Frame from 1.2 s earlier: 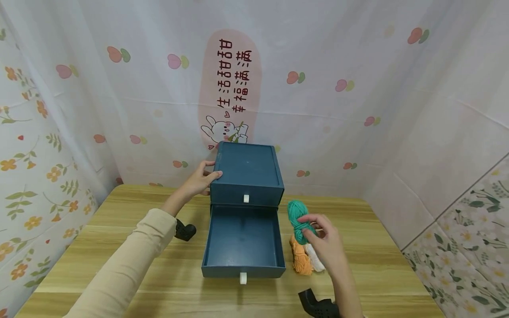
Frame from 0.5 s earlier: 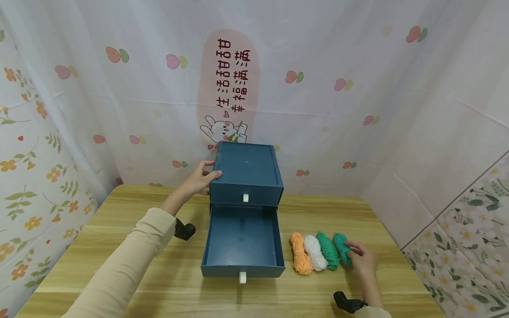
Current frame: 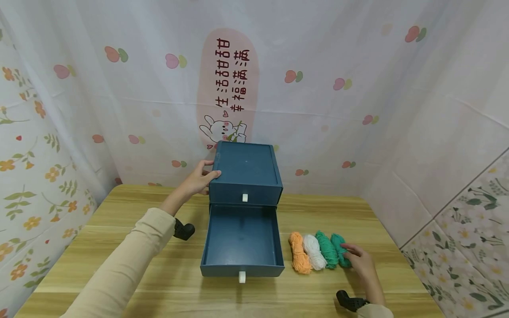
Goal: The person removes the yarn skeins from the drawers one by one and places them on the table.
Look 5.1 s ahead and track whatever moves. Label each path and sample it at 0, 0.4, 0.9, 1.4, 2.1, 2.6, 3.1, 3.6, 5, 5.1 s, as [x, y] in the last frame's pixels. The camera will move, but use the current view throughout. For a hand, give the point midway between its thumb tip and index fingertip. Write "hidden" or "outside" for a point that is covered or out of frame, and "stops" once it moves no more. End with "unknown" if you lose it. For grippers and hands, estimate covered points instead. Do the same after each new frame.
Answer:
blue drawer with white pull tab: [242, 243] [242, 243] [242, 243] [242, 243] [242, 242] [242, 238] [242, 226] [242, 219] [242, 213] [242, 213]
right hand: [346, 250] [351, 249] [336, 259] [257, 283] [241, 282] [241, 273] [243, 245] [243, 226] [250, 228] [247, 232]

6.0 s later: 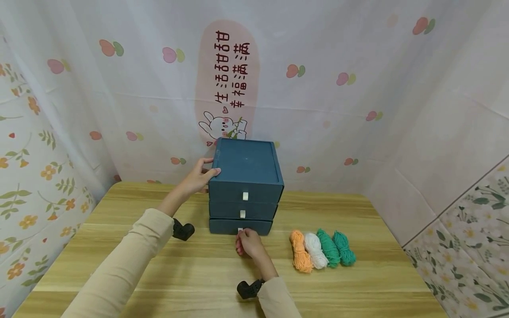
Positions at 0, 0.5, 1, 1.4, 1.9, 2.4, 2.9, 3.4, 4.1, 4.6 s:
blue drawer with white pull tab: [240, 227] [240, 236] [241, 244] [240, 252] [239, 262] stops
right hand: [239, 237] [240, 253] [240, 271] [240, 290] [236, 312] [234, 317] [234, 314] [240, 312] [225, 264] [225, 265]

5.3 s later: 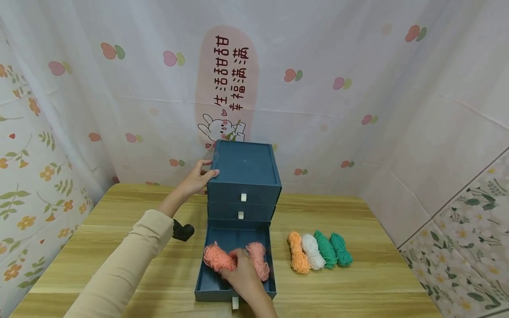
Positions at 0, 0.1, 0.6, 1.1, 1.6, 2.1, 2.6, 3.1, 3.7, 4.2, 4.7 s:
coral yarn skein: [220, 260] [220, 258] [258, 246] [335, 237] [361, 248] [354, 250] stops
light pink yarn skein: [258, 261] [258, 261] [258, 261] [258, 261] [258, 261] [258, 261] [258, 261] [258, 261] [255, 262] [247, 260] [244, 263]
right hand: [225, 265] [226, 264] [266, 254] [341, 244] [369, 253] [363, 255] [365, 244] [325, 236] [255, 267] [244, 270] [248, 274]

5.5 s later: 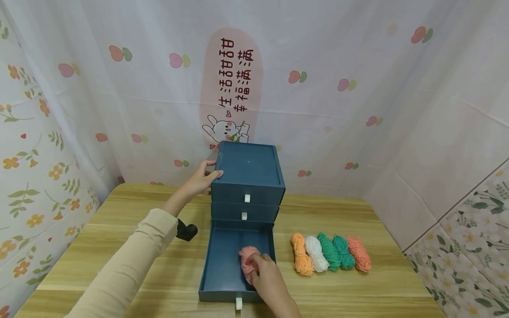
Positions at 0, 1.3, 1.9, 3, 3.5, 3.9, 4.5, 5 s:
light pink yarn skein: [250, 264] [364, 233] [376, 250] [372, 254] stops
right hand: [252, 270] [372, 239] [388, 256] [382, 251] [297, 274] [251, 316] [242, 313] [238, 311]

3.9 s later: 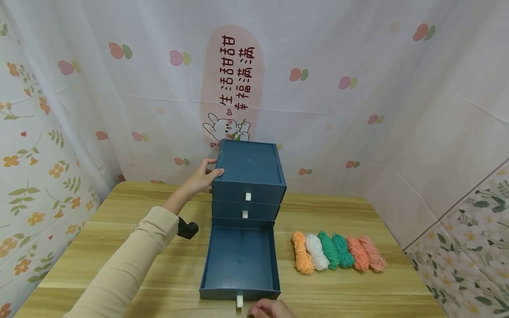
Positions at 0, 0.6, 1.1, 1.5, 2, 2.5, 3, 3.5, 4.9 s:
blue drawer with white pull tab: [241, 262] [240, 262] [241, 262] [241, 258] [241, 252] [242, 246] [242, 244] [242, 242] [242, 230]
right hand: [252, 314] [243, 311] [239, 309] [239, 302] [238, 287] [240, 274] [240, 272] [241, 265] [242, 242]

